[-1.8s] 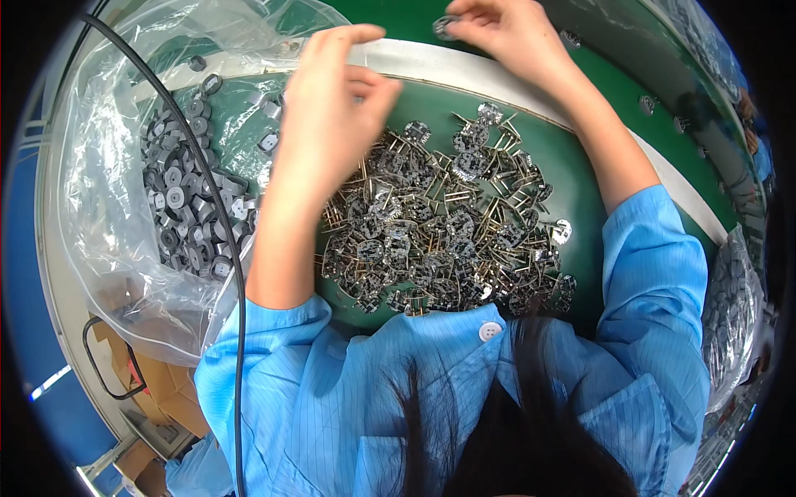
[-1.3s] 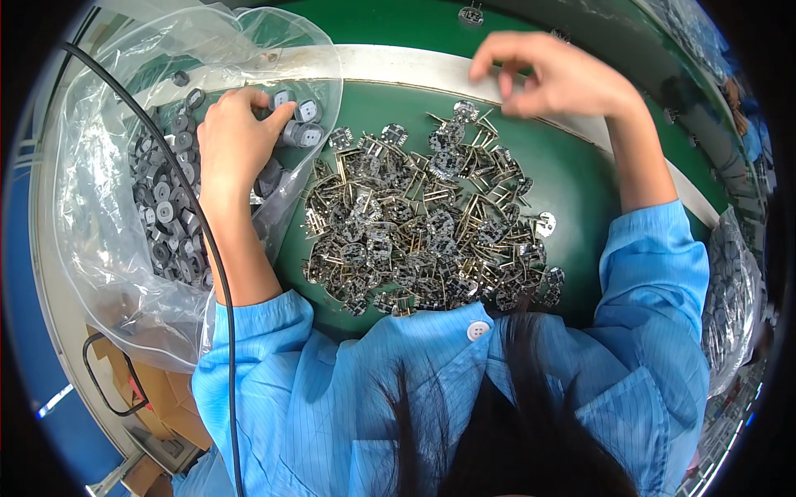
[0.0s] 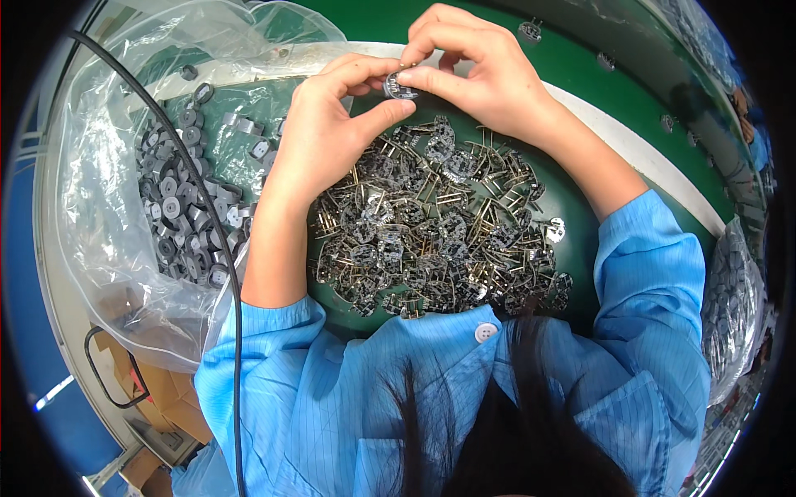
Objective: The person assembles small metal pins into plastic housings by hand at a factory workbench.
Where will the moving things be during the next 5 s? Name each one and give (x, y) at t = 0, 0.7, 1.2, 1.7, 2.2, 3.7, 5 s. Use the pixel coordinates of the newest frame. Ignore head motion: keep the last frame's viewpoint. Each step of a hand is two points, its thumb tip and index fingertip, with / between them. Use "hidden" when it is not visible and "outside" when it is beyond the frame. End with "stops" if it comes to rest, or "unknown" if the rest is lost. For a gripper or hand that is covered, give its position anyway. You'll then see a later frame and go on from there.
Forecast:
gray plastic housing: (398, 87) (401, 81) (481, 15) (505, 23) stops
metal pin insert: (400, 84) (403, 78) (481, 13) (505, 20) stops
metal pin insert: (405, 72) (405, 72) (405, 72) (403, 73) (398, 82) (485, 11) (530, 29)
gray plastic housing: hidden hidden (325, 104) (319, 103) (390, 86) (485, 12) (530, 31)
gray plastic housing: hidden hidden hidden hidden hidden (312, 125) (382, 87)
gray plastic housing: hidden hidden hidden hidden hidden (281, 136) (356, 96)
left hand: (407, 108)/(402, 66) (410, 105)/(407, 59) (305, 101)/(292, 83) (326, 126)/(307, 92) (388, 104)/(381, 65) (308, 142)/(302, 99) (394, 106)/(377, 73)
right hand: (405, 76)/(411, 64) (413, 73)/(416, 57) (486, 17)/(490, 10) (411, 77)/(410, 50) (395, 76)/(397, 67) (491, 20)/outside (387, 84)/(389, 63)

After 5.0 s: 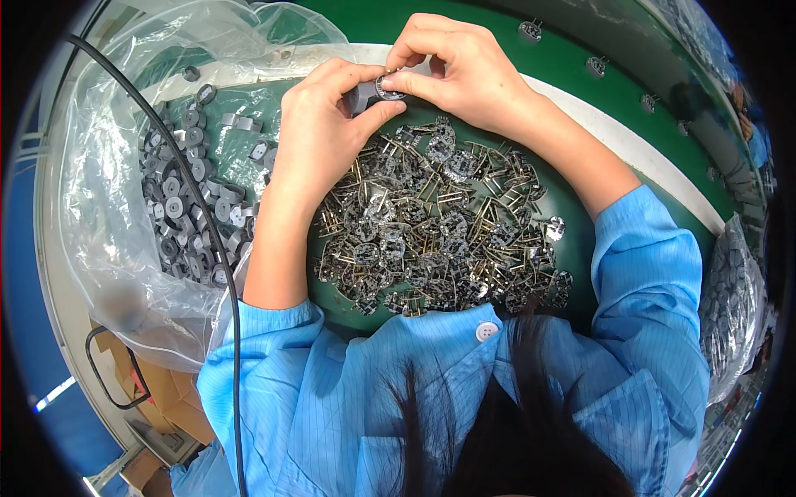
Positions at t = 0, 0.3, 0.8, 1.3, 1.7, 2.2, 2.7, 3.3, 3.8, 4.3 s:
gray plastic housing: (388, 88) (391, 90) (448, 52) (504, 23) stops
gray plastic housing: (361, 97) (369, 97) (334, 72) (366, 89) (373, 91) (383, 88) (394, 91) (423, 29) (463, 23) (506, 22)
metal pin insert: hidden hidden hidden (430, 138) (427, 94) (390, 71) (396, 89) (424, 27) (462, 22) (506, 21)
gray plastic housing: hidden hidden hidden hidden hidden hidden hidden hidden (318, 124) (397, 85)
gray plastic housing: hidden hidden hidden hidden hidden hidden hidden hidden (290, 129) (363, 98)
left hand: (399, 107)/(382, 74) (403, 108)/(393, 72) (336, 80)/(349, 56) (380, 105)/(378, 78) (390, 104)/(375, 72) (398, 103)/(382, 65) (410, 109)/(394, 71) (378, 93)/(371, 52) (277, 145)/(280, 119) (358, 63)/(389, 74)
right hand: (391, 85)/(394, 64) (391, 88)/(384, 64) (476, 7)/outside (446, 140)/(427, 114) (443, 104)/(441, 85) (393, 76)/(397, 72) (396, 88)/(400, 73) (435, 26)/(439, 21) (468, 65)/(476, 62) (441, 99)/(446, 94)

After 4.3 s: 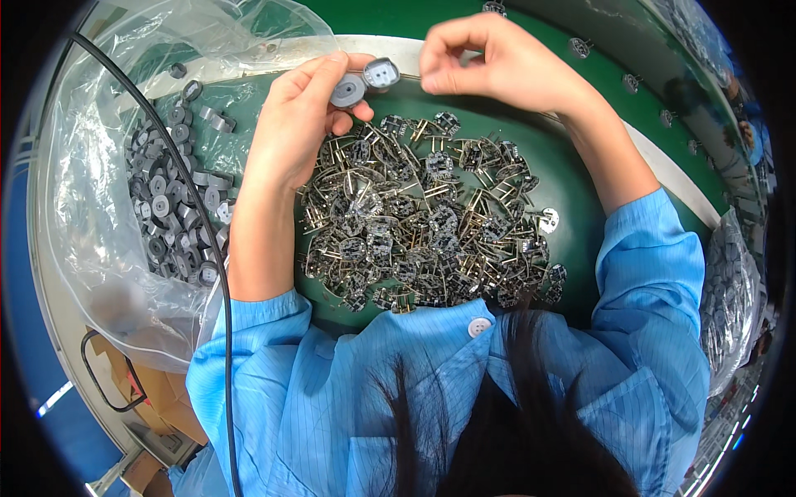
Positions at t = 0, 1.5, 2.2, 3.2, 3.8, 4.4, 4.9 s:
gray plastic housing: (381, 75) (389, 59) (472, 5) (569, 37) stops
gray plastic housing: (348, 91) (358, 63) (328, 54) (365, 72) (380, 81) (374, 79) (387, 82)
metal pin insert: hidden hidden hidden (411, 73) (412, 85) (394, 64) (389, 79)
left hand: (342, 55)/(374, 65) (350, 52)/(362, 49) (313, 51)/(320, 34) (385, 83)/(367, 53) (398, 98)/(394, 59) (394, 94)/(383, 60) (403, 100)/(387, 66)
right hand: (427, 89)/(432, 84) (398, 65)/(390, 41) (465, 4)/outside (428, 78)/(404, 67) (425, 76)/(405, 51) (393, 59)/(395, 54) (397, 76)/(402, 61)

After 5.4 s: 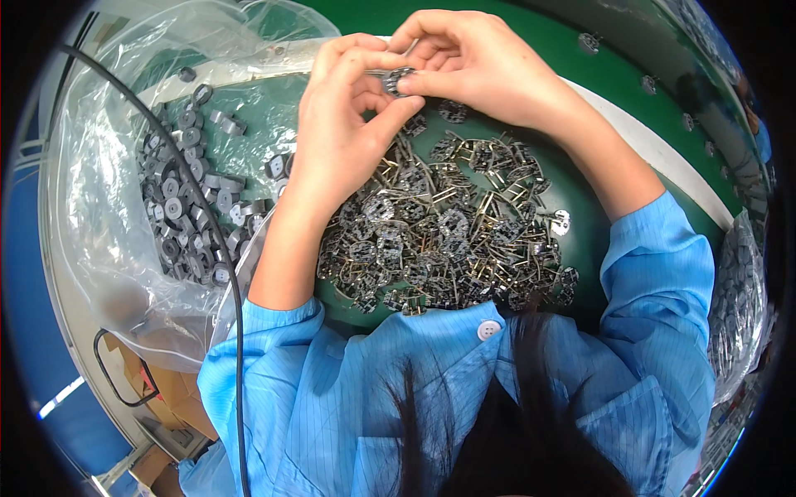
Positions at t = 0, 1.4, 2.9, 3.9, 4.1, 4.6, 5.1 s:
gray plastic housing: (398, 82) (672, 103) stops
metal pin insert: (399, 81) (672, 102) stops
gray plastic housing: hidden (381, 69) (408, 75) (508, 16) (526, 8) stops
gray plastic housing: hidden (350, 85) (373, 76) (345, 64) (367, 66) (372, 71) (391, 80)
metal pin insert: hidden hidden hidden (411, 100) (434, 78) (434, 71) (393, 77)
left hand: (412, 101)/(403, 58) (376, 70)/(374, 51) (385, 83)/(387, 54) (345, 59)/(347, 41) (370, 70)/(366, 44) (401, 82)/(376, 51) (412, 87)/(387, 61)
right hand: (401, 85)/(402, 64) (438, 81)/(452, 62) (415, 73)/(415, 54) (436, 103)/(421, 94) (451, 88)/(447, 72) (432, 72)/(441, 63) (400, 74)/(413, 53)

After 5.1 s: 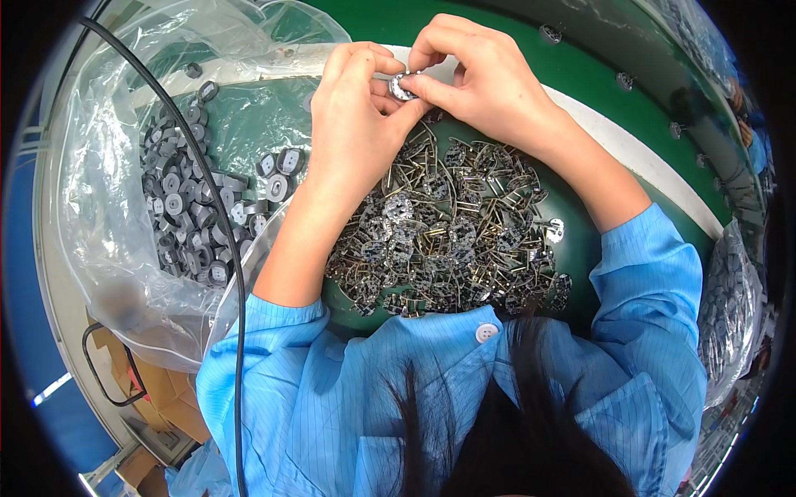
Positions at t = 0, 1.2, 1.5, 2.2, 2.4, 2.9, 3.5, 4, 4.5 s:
gray plastic housing: (403, 87) (519, 33) (544, 25) stops
metal pin insert: (404, 84) (519, 32) (544, 24) stops
gray plastic housing: hidden (311, 117) (320, 83) (405, 92) (409, 89) (409, 72) hidden hidden (577, 50)
gray plastic housing: hidden (292, 137) (297, 101) (371, 101) (374, 95) (378, 70) (350, 64) (381, 94) (396, 95)
metal pin insert: hidden hidden hidden hidden hidden hidden (430, 135) (423, 113) (398, 93)
left hand: (420, 95)/(397, 69) (305, 132)/(293, 106) (304, 102)/(297, 75) (395, 107)/(391, 74) (399, 108)/(398, 78) (377, 73)/(371, 60) (337, 59)/(342, 50) (395, 107)/(374, 75) (415, 111)/(398, 78)
right hand: (410, 82)/(423, 62) (441, 96)/(429, 85) (466, 86)/(461, 78) (409, 85)/(408, 71) (411, 90)/(409, 70) (416, 83)/(401, 60) outside (421, 106)/(426, 96) (407, 94)/(411, 73)

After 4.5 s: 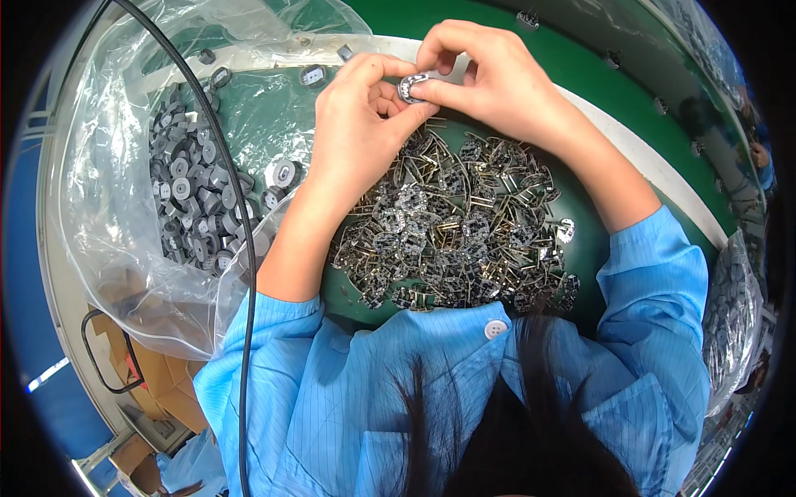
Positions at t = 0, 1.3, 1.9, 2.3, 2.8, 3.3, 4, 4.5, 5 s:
gray plastic housing: (414, 88) (616, 66) stops
metal pin insert: (415, 87) (616, 65) stops
gray plastic housing: (313, 76) (370, 82) (409, 96) (415, 85) (450, 24) (500, 6) (535, 25) stops
bunch of gray plastic housings: hidden hidden hidden hidden hidden (225, 77) (342, 78) (354, 69) (379, 83)
metal pin insert: hidden hidden hidden hidden hidden hidden (431, 92) (430, 89) (457, 75)
left hand: (430, 106)/(415, 73) (380, 96)/(363, 71) (411, 115)/(400, 81) (423, 110)/(410, 74) (377, 72)/(361, 39) (240, 82)/(223, 62) (359, 84)/(339, 55) (376, 75)/(359, 47) (401, 95)/(388, 60)
right hand: (424, 89)/(428, 67) (421, 119)/(419, 106) (420, 85)/(422, 71) (416, 86)/(423, 65) (457, 28)/(464, 13) (491, 0)/outside (462, 90)/(453, 76) (424, 68)/(442, 63) (453, 88)/(450, 70)

